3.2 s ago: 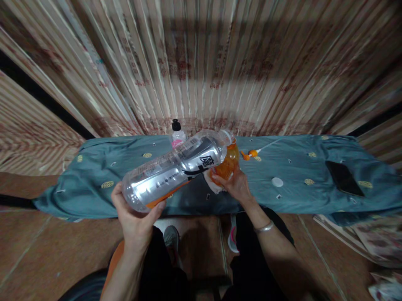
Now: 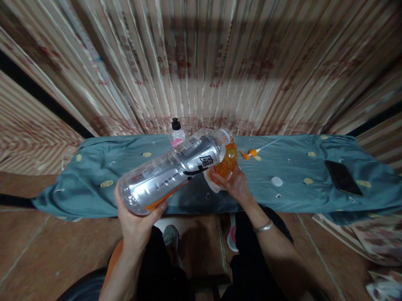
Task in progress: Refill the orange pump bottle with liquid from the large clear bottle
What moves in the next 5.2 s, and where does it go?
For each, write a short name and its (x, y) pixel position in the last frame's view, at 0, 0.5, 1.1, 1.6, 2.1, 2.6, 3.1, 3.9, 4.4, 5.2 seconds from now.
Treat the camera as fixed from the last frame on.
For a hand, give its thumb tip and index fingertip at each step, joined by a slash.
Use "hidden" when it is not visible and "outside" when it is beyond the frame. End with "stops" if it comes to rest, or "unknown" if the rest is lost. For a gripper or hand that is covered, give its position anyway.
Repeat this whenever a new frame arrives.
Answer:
right hand: (213, 173)/(223, 158) (214, 173)/(222, 158) (213, 173)/(223, 157) (213, 173)/(223, 158) (214, 173)/(223, 158) (214, 172)/(221, 159) (212, 174)/(223, 158) (215, 154)/(220, 135) (214, 144)/(219, 142) (213, 143)/(217, 142)

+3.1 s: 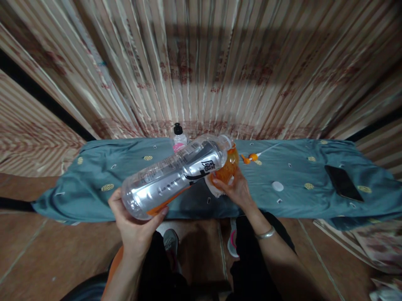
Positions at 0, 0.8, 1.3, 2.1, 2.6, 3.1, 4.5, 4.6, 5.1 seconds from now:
right hand: (213, 179)/(225, 163) (216, 159)/(222, 140) (215, 149)/(220, 147) (215, 148)/(219, 147) (216, 147)/(219, 150) (218, 145)/(219, 150) stops

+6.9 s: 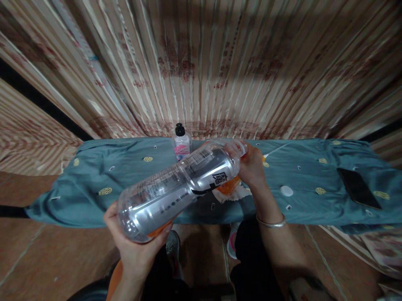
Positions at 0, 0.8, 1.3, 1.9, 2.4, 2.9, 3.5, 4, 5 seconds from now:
left hand: (167, 219)/(124, 202) (169, 219)/(123, 203) (169, 219)/(121, 204) (168, 219)/(119, 204) (166, 220)/(121, 200) (170, 217)/(139, 191) (172, 217)/(123, 186) (170, 219)/(122, 188) (170, 218)/(121, 185)

